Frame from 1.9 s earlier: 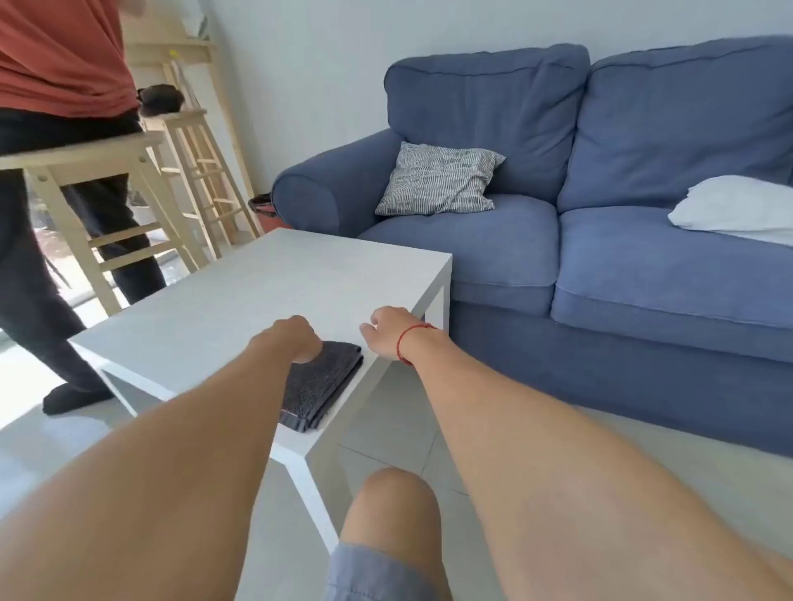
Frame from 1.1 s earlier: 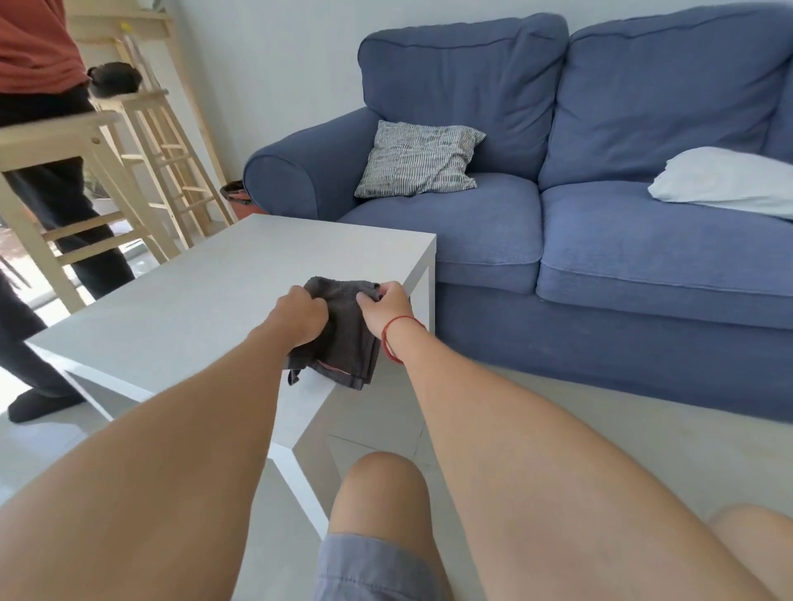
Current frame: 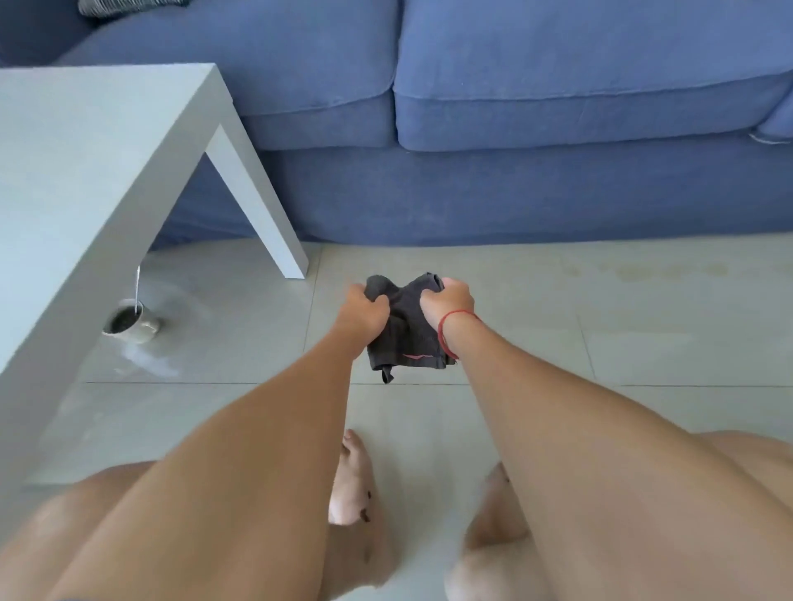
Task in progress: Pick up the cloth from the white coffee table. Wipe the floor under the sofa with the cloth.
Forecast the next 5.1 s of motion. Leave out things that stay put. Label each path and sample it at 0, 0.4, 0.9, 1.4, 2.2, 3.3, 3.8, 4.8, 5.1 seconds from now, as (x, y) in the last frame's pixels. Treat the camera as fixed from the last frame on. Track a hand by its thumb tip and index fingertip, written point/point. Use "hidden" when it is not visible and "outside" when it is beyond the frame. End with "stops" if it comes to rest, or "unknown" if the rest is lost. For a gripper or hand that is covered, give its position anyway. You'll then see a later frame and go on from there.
dark gray folded cloth: (408, 325) (424, 347) (429, 341) (429, 331) (427, 305) (391, 293) (407, 287) (395, 289) (394, 303)
left hand: (381, 298)/(375, 297) (404, 334)/(395, 332) (360, 311)/(347, 304) (350, 302)/(336, 289) (338, 297)/(326, 283) stops
right hand: (430, 295)/(429, 300) (447, 322)/(443, 321) (406, 334)/(420, 309) (405, 320)/(415, 303) (407, 292)/(415, 280) (367, 288)/(370, 272) (388, 277)/(392, 263) (371, 284)/(373, 270) (372, 301)/(370, 289)

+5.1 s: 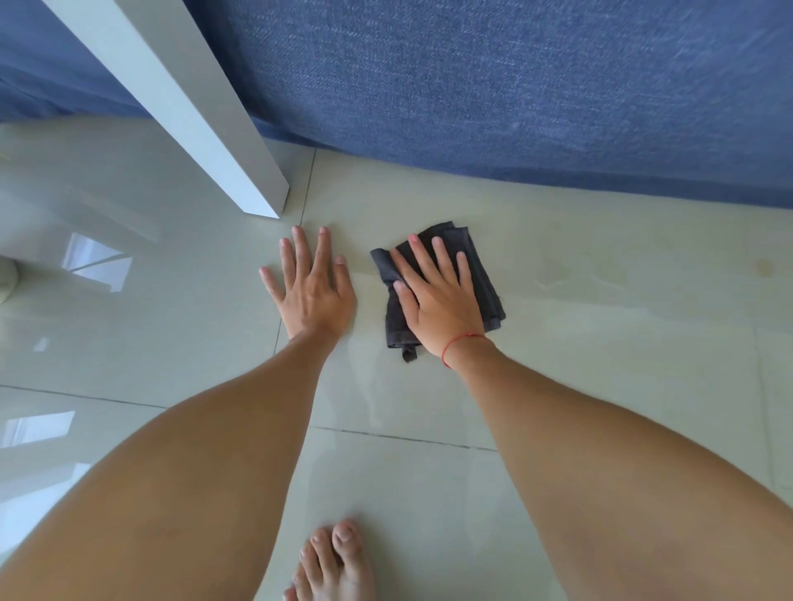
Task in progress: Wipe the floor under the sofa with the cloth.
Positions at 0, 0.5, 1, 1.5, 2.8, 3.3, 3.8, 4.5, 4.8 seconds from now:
dark gray folded cloth: (437, 286) (447, 261) (423, 293) (414, 265) (512, 314) (544, 269) (541, 307) (545, 274) (592, 305)
left hand: (333, 259)/(318, 227) (303, 276)/(288, 242) (304, 276)/(289, 244) (304, 277)/(290, 242) (391, 250)/(376, 217) (439, 247)/(430, 211) (453, 242)/(442, 205) (478, 250)/(467, 212) (477, 249)/(467, 214)
right hand: (402, 283)/(398, 254) (408, 244)/(414, 211) (388, 292)/(382, 262) (372, 257)/(378, 234) (480, 312)/(476, 281) (512, 249)/(523, 218) (512, 299)/(507, 265) (509, 262)/(513, 231) (566, 292)/(568, 261)

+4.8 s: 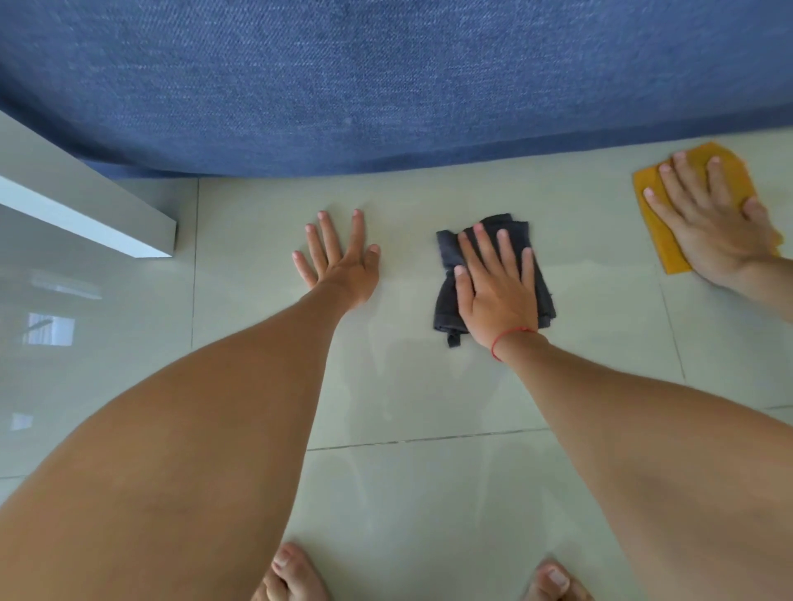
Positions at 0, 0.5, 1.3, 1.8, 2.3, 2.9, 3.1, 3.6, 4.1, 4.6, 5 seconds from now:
dark gray folded cloth: (493, 275) (449, 241) (509, 234) (513, 263) (512, 215) (536, 247) (529, 225) (434, 273) (477, 238) (385, 261) (448, 255)
left hand: (371, 245)/(357, 211) (373, 245)/(357, 211) (411, 229)/(385, 194) (412, 230)/(387, 195) (409, 230)/(386, 194) (406, 229)/(385, 194) (403, 228)/(384, 194) (338, 237)/(319, 208) (296, 253)/(270, 221) (293, 258)/(274, 228) (293, 259)/(276, 229)
right hand: (463, 269)/(465, 236) (404, 235)/(412, 200) (460, 215)/(495, 185) (486, 255)/(494, 220) (467, 202)/(487, 171) (509, 234)/(518, 203) (497, 209)/(508, 180) (403, 278)/(401, 250) (441, 222)/(456, 190) (342, 267)/(342, 235) (414, 250)/(419, 215)

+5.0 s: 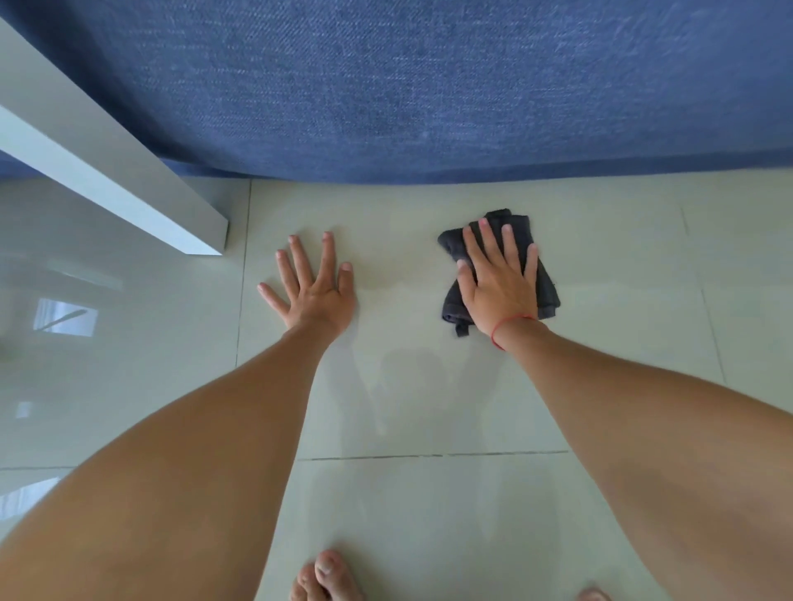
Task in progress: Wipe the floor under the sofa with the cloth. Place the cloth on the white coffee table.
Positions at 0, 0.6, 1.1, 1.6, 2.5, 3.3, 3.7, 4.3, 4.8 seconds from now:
dark gray folded cloth: (498, 270) (443, 295) (406, 252) (424, 306) (440, 289) (443, 317) (455, 243) hidden hidden
left hand: (344, 265)/(327, 234) (294, 278)/(280, 249) (286, 296)/(275, 261) (287, 293)/(275, 260) (367, 262)/(350, 244) (434, 294)/(405, 299) (418, 175)/(381, 187) unknown
right hand: (465, 262)/(470, 229) (413, 307)/(405, 277) (365, 252)/(373, 221) (398, 319)/(392, 289) (399, 273)/(408, 240) (469, 306)/(489, 308) (490, 200)/(512, 170) unknown

